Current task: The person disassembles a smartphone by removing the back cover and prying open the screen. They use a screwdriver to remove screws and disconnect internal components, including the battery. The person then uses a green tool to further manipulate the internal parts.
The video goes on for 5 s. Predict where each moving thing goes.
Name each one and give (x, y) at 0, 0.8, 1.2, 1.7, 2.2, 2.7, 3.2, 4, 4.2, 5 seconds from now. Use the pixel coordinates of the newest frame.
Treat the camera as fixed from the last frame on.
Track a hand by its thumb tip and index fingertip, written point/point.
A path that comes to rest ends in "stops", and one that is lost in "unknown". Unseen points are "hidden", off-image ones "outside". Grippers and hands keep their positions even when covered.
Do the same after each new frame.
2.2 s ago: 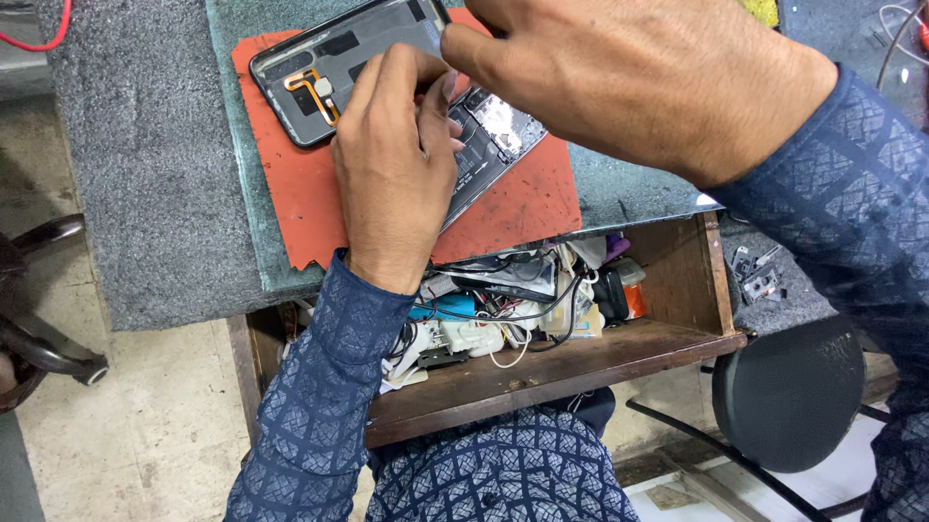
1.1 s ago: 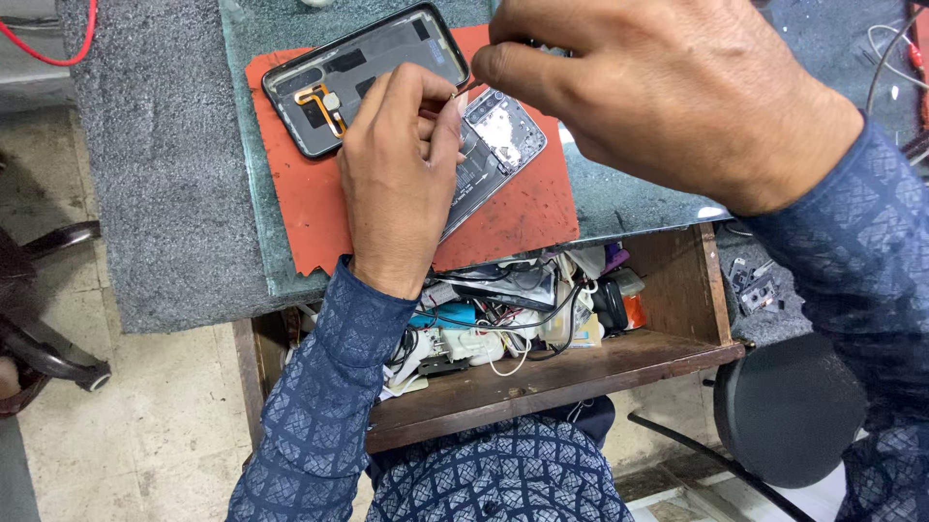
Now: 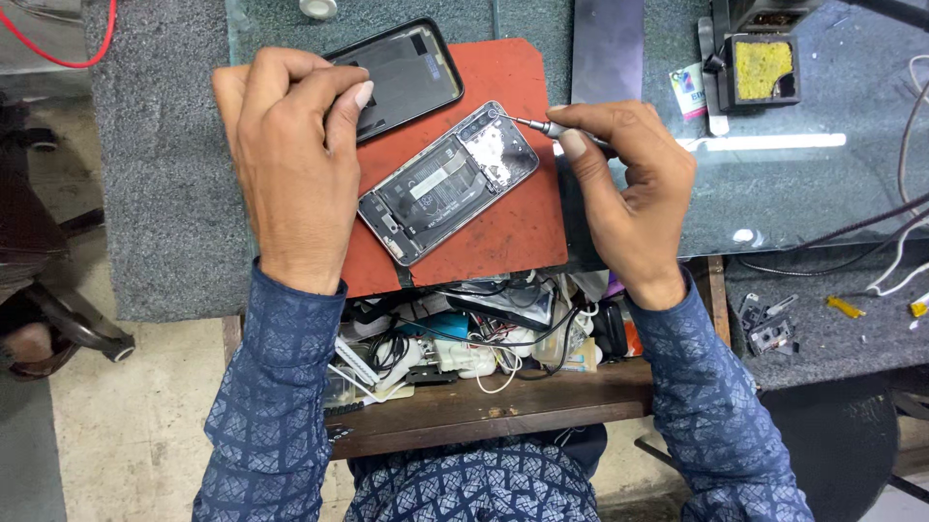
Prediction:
silver precision screwdriver with red cap: (569, 135) (609, 120) (605, 120) (604, 119) (609, 119) (623, 112) (653, 126) (618, 114) (614, 116) (583, 121)
black motherboard cover plate: (495, 146) (521, 155) (514, 160) (522, 150) (520, 139) (530, 120) (476, 19) (409, 69) stops
left hand: (358, 101)/(360, 85) (492, 154)/(530, 127) (480, 140)/(527, 115) (501, 153)/(566, 135) (491, 143)/(546, 116) (506, 106)/(540, 93) (454, 5)/outside (396, 19)/(401, 6) (404, 53)/(401, 36) (489, 228)/(456, 136)
right hand: (565, 135)/(559, 121) (599, 118)/(590, 100) (593, 118)/(584, 101) (593, 117)/(586, 102) (599, 118)/(591, 102) (628, 112)/(625, 93) (635, 136)/(610, 134) (613, 115)/(586, 116) (605, 117)/(587, 113) (590, 156)/(564, 108)

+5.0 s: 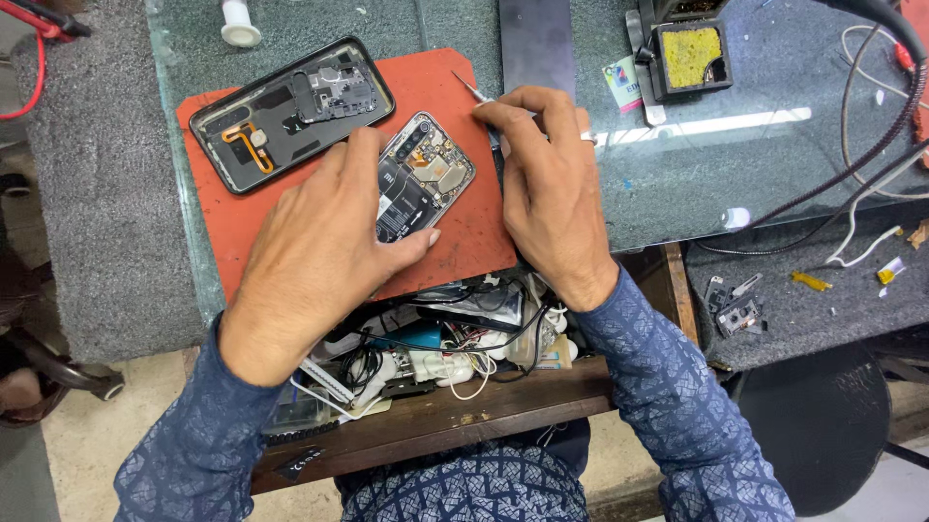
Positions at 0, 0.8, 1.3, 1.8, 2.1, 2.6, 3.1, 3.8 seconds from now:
opened smartphone body: (399, 191) (427, 142) (435, 146) (445, 155) (453, 162) (456, 165) (466, 169) (472, 176)
silver precision screwdriver with red cap: (498, 123) (516, 101) stops
left hand: (429, 237)/(382, 149) (445, 181)/(380, 79) (448, 190)/(386, 92) (454, 204)/(398, 91) (459, 210)/(406, 96) (459, 214)/(410, 97) (439, 186)/(431, 101) (449, 198)/(430, 107)
right hand: (522, 154)/(485, 111) (490, 130)/(503, 114) (473, 131)/(477, 105) (484, 143)/(497, 130) (482, 151)/(499, 136) (480, 149)/(482, 127) (487, 150)/(495, 139) (490, 155)/(499, 141)

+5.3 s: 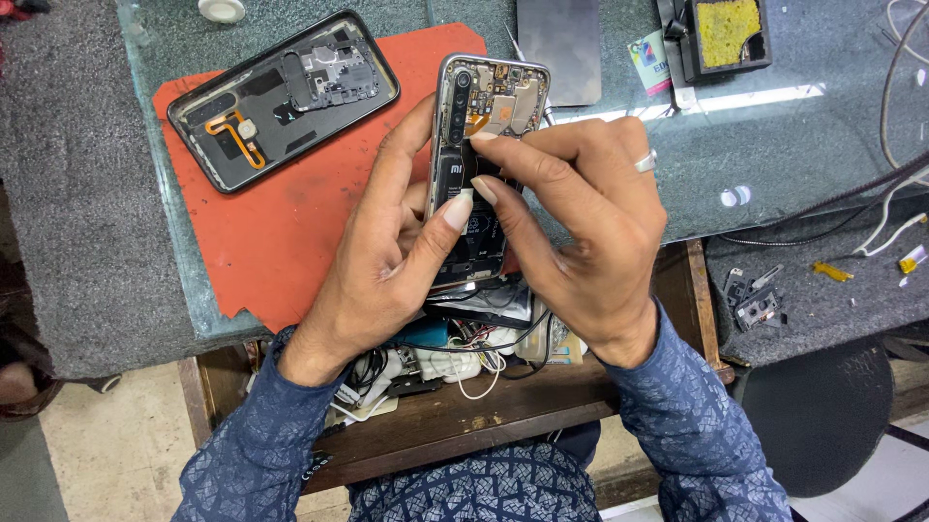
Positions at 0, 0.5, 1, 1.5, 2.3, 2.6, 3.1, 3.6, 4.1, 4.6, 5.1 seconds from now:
opened smartphone body: (482, 171) (486, 173) (496, 175) (497, 178) (480, 168) (473, 163) (433, 132) (462, 145) (466, 149) (457, 142) (411, 124)
left hand: (466, 206)/(435, 97) (470, 209)/(438, 96) (472, 215)/(447, 108) (469, 219)/(442, 110) (433, 201)/(422, 104) (427, 196)/(414, 101) (465, 225)/(363, 55) (471, 248)/(361, 52) (468, 248)/(374, 58) (463, 238)/(355, 48) (441, 195)/(299, 47)
right hand: (486, 182)/(487, 137) (490, 182)/(494, 145) (492, 179)/(513, 159) (491, 183)/(515, 168) (487, 203)/(511, 193) (485, 244)/(517, 230) (497, 365)/(489, 325) (492, 196)/(523, 106) (490, 199)/(516, 118) (539, 217)/(553, 135) (543, 198)/(491, 199)

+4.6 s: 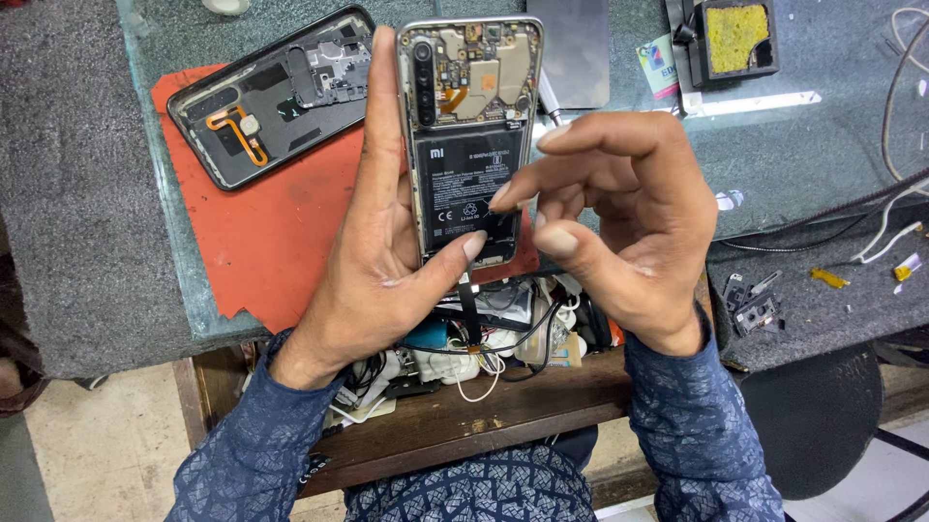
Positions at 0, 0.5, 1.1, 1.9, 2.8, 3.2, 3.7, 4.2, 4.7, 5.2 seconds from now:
opened smartphone body: (469, 145) (423, 125) (438, 132) (454, 211) (420, 207) (420, 208) (440, 217) (460, 225) (469, 215) (471, 213)
left hand: (472, 242)/(367, 46) (451, 199)/(309, 43) (472, 221)/(337, 30) (451, 284)/(412, 122) (455, 383)/(401, 252) (436, 432)/(370, 247) (449, 349)/(369, 202) (471, 320)/(379, 153) (475, 320)/(409, 148) (449, 320)/(472, 273)
right hand: (555, 226)/(569, 141) (559, 206)/(501, 204) (538, 193)/(530, 197) (508, 152)/(521, 95) (488, 144)/(494, 139) (479, 165)/(470, 159) (486, 281)/(464, 254) (510, 276)/(491, 255) (511, 283)/(494, 251) (522, 273)/(528, 248)

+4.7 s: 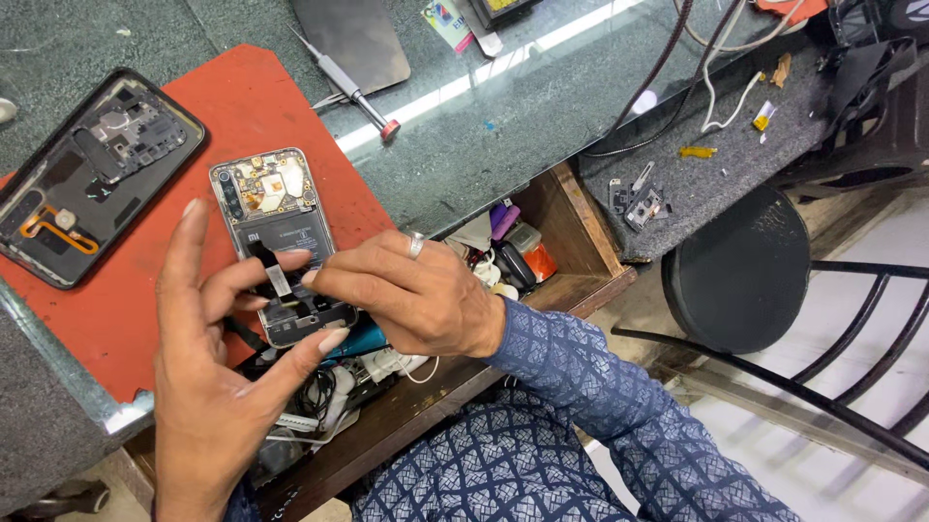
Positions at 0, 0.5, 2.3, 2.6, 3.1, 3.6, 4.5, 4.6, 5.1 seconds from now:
opened smartphone body: (285, 246) (283, 245) (252, 234) stops
green-handled screwdriver: hidden hidden hidden hidden hidden (368, 234) (312, 281) (316, 286) (363, 242)
left hand: (338, 336)/(196, 208) (321, 343)/(315, 296) (321, 330)/(321, 301) (317, 342)/(327, 304) (332, 340)/(334, 309) (339, 334)/(335, 305) (333, 334)/(338, 310) stops
right hand: (363, 290)/(316, 272) (358, 280)/(337, 260) unknown

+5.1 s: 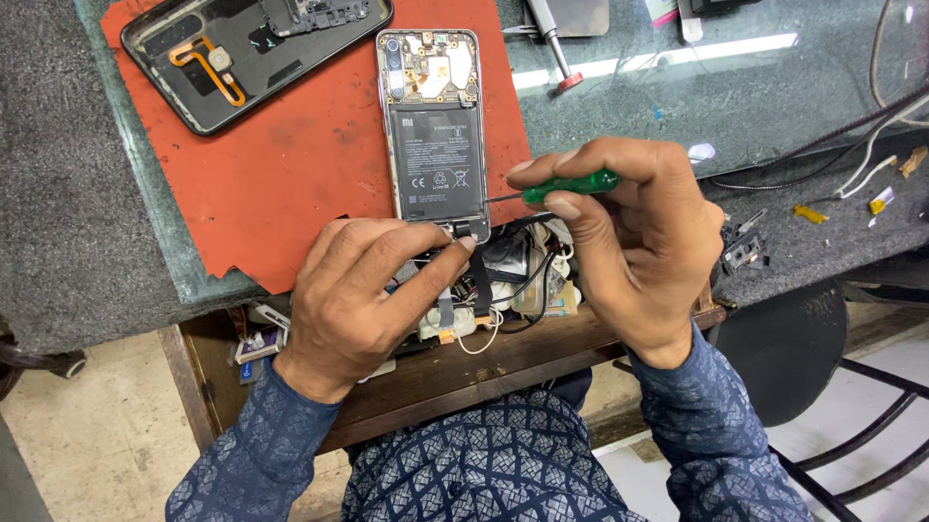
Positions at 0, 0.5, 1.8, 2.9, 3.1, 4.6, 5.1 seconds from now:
opened smartphone body: (433, 136) (433, 136) (433, 136) (441, 141) (440, 144) (390, 172) (394, 152)
green-handled screwdriver: (556, 188) (511, 211) (556, 168) (528, 64) (542, 80) (570, 137) (524, 210)
left hand: (446, 271)/(465, 247) (452, 274)/(466, 251) (446, 274)/(465, 249) (440, 284)/(467, 251) (443, 284)/(468, 253) (415, 277)/(376, 183) (410, 246)/(395, 221)
right hand: (557, 187)/(575, 156) (516, 212)/(509, 181) (554, 165)/(579, 139) (477, 89)/(513, 17) (487, 87)/(513, 20) (609, 96)/(547, 137) (498, 207)/(503, 190)

